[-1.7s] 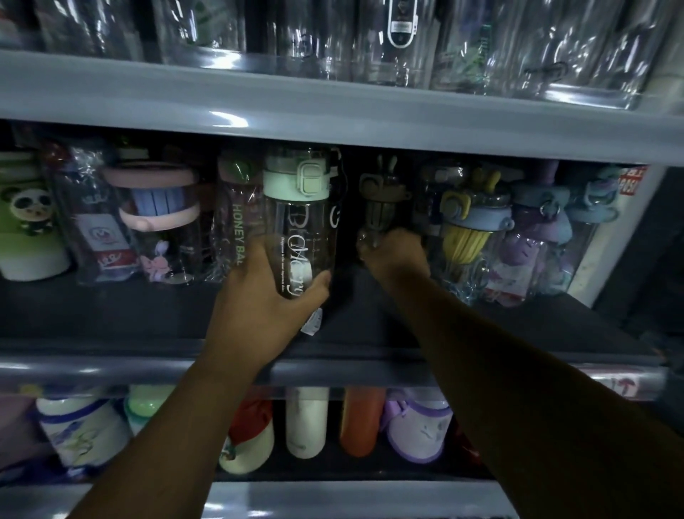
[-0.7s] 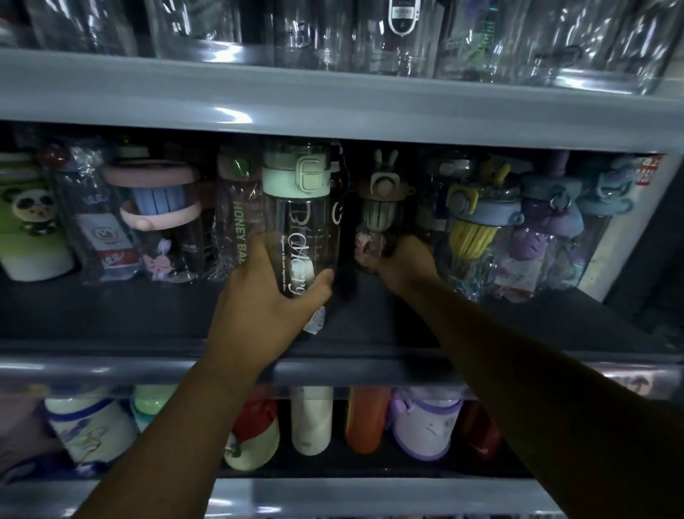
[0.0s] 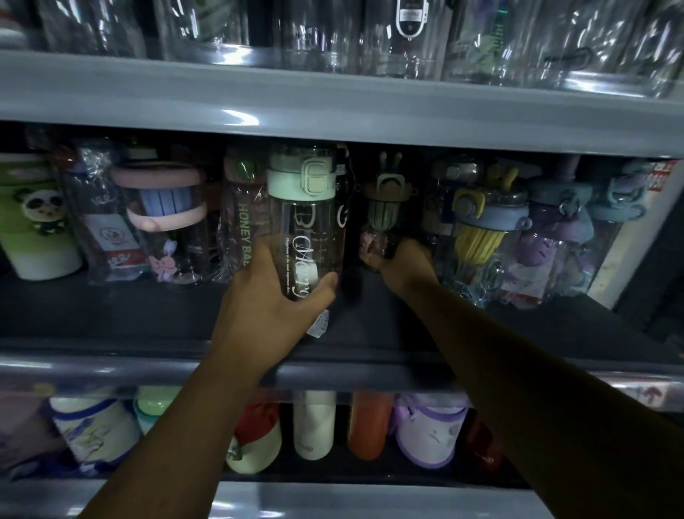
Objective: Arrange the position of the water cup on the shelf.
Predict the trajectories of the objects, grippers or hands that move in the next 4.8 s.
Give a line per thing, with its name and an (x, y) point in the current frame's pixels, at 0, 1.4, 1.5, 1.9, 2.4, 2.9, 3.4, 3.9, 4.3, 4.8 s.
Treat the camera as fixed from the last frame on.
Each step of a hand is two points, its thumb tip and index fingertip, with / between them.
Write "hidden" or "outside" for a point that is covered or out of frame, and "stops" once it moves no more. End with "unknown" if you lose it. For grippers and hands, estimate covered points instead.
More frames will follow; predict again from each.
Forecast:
clear bottle with mint green lid: (303, 231) (384, 231) (384, 230) (387, 223) (389, 223) (405, 162) stops
blue-lidded bottle with yellow infuser: (481, 240) (481, 240) (481, 240) (481, 240) (481, 240) (481, 240) (480, 240) (454, 250) (399, 254) (381, 253)
clear labeled bottle with beige lid: (442, 201) (442, 201) (442, 201) (442, 201) (442, 201) (442, 201) (442, 201) (442, 201) (442, 201) (451, 219)
left hand: (335, 277)/(293, 247) (328, 291)/(325, 291) (331, 291)/(322, 297) (330, 288)/(323, 296) (331, 291)/(319, 306) (339, 291)/(322, 307) (402, 289)/(382, 290) (450, 289)/(412, 266) (449, 288)/(387, 253) (429, 279)/(367, 247)
right hand: (366, 251)/(378, 248) (365, 244)/(391, 227) (367, 240)/(389, 226) (370, 234)/(390, 240) (373, 249)/(401, 230) (468, 283)/(503, 272) (462, 272)/(502, 272) (452, 296)/(472, 278) (415, 315)/(414, 293) (424, 259)/(460, 246)

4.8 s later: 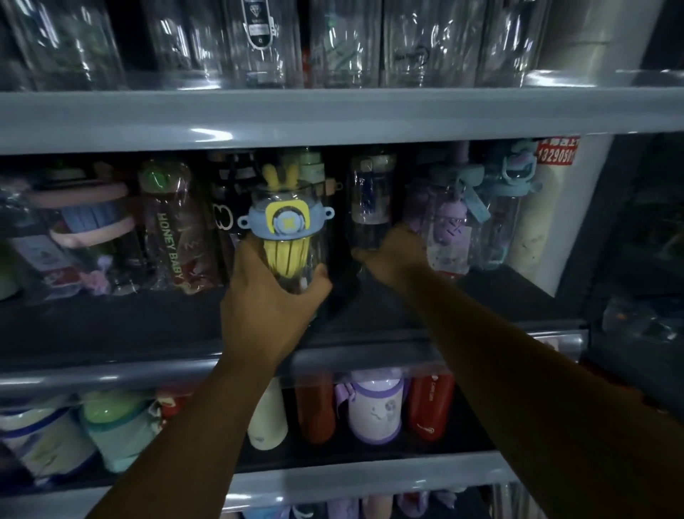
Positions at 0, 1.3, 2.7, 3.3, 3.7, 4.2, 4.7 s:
blue-lidded bottle with yellow infuser: (289, 247) (294, 247) (302, 247) stops
left hand: (325, 267)/(276, 243) (323, 268)/(287, 242) (331, 270)/(291, 237) stops
right hand: (351, 249)/(390, 234) (362, 244)/(375, 246) (363, 243)/(373, 239) (338, 223)/(386, 219) (347, 229)/(382, 222) (345, 232)/(385, 222) (345, 237)/(394, 217)

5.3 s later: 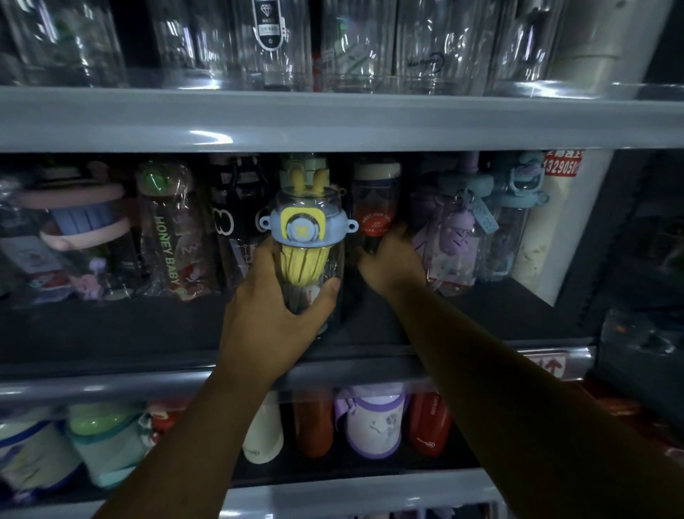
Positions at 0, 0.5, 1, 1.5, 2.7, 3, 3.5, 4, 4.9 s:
clear labeled bottle with beige lid: (374, 213) (373, 213) (370, 213) (370, 213) (370, 213) (377, 223) (371, 231) (379, 230) (380, 227)
right hand: (349, 245)/(393, 227) (351, 248)/(395, 228) (348, 245)/(392, 229) (346, 247)/(384, 233) (350, 244)/(382, 236) (340, 248)/(384, 236) (352, 280)/(384, 246) (359, 276)/(375, 251) (348, 260)/(388, 247)

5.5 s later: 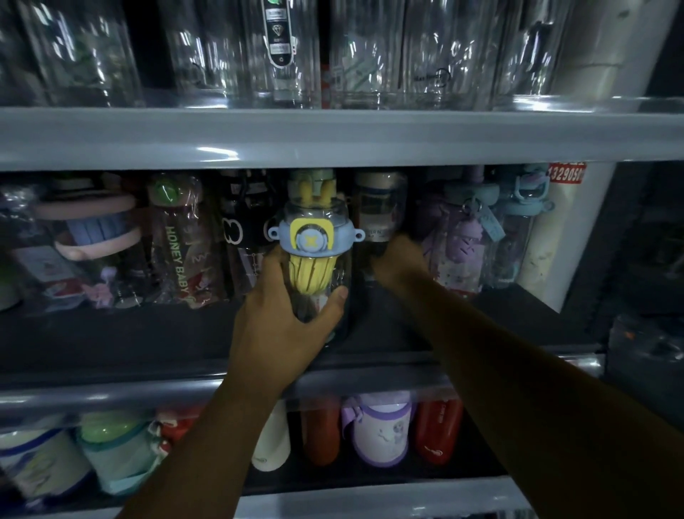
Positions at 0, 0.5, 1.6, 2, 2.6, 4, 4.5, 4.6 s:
blue-lidded bottle with yellow infuser: (315, 265) (315, 267) (375, 254) (385, 242) (384, 239) (418, 184) stops
teal-lidded bottle with purple infuser: (464, 235) (464, 235) (464, 235) (464, 235) (464, 235) (475, 237) (468, 255) (456, 260)
left hand: (344, 289)/(301, 252) (340, 289)/(301, 253) (365, 323)/(335, 261) (346, 312)/(331, 322) (349, 313)/(332, 326) (437, 301)/(429, 280) (470, 318)/(428, 259) (454, 318)/(416, 258)
right hand: (376, 258)/(385, 251) (371, 265)/(382, 256) (353, 281)/(366, 259) (371, 262)/(392, 244) (378, 281)/(390, 262) (440, 269)/(453, 253) (467, 306)/(457, 291) (459, 309)/(445, 288)

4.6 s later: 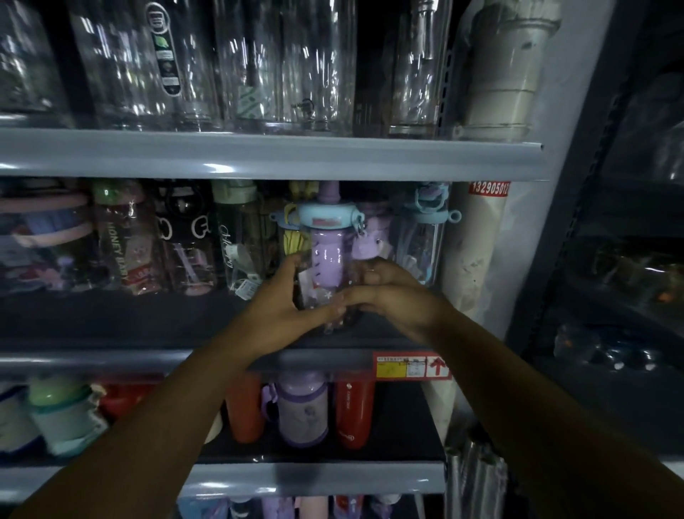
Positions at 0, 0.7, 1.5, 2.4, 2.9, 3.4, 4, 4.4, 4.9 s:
teal-lidded bottle with purple infuser: (329, 259) (296, 254) stops
lilac flask with strap: (373, 228) (368, 232) (368, 227) (362, 238) stops
clear blue bottle with teal loop lid: (423, 233) (423, 233) (423, 233) (423, 233) (433, 237) (432, 227) (418, 223) (416, 220) (419, 214)
left hand: (340, 311)/(317, 257) (323, 306)/(277, 250) (324, 306)/(282, 255) stops
right hand: (342, 303)/(332, 284) (354, 260)/(364, 257) (342, 252)/(377, 240) (386, 254)/(394, 268) (404, 255)/(432, 240) (416, 249)/(435, 227) (395, 244)/(418, 232) (395, 245)/(405, 240) (349, 222)/(355, 208)

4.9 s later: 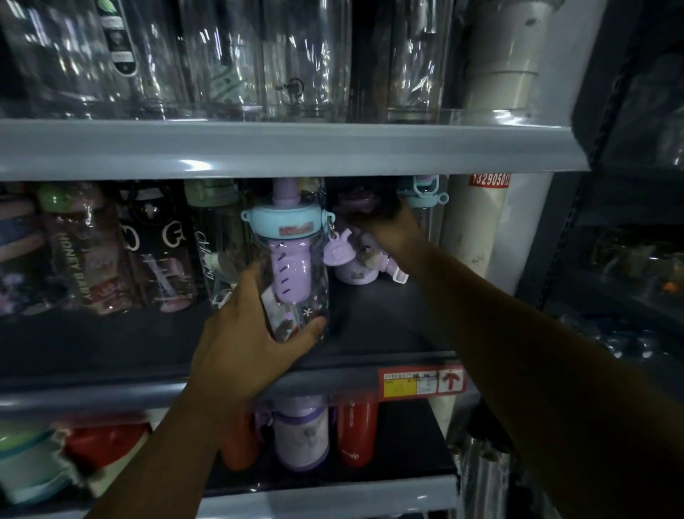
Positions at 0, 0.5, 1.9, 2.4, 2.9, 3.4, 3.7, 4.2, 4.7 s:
right hand: (344, 222)/(350, 205) (339, 212)/(361, 201) (348, 241)/(363, 211) (347, 240)/(368, 196) (401, 244)/(415, 228) (390, 245)/(418, 219) (390, 252)/(421, 226) (400, 260)/(427, 246) (297, 298)/(320, 255)

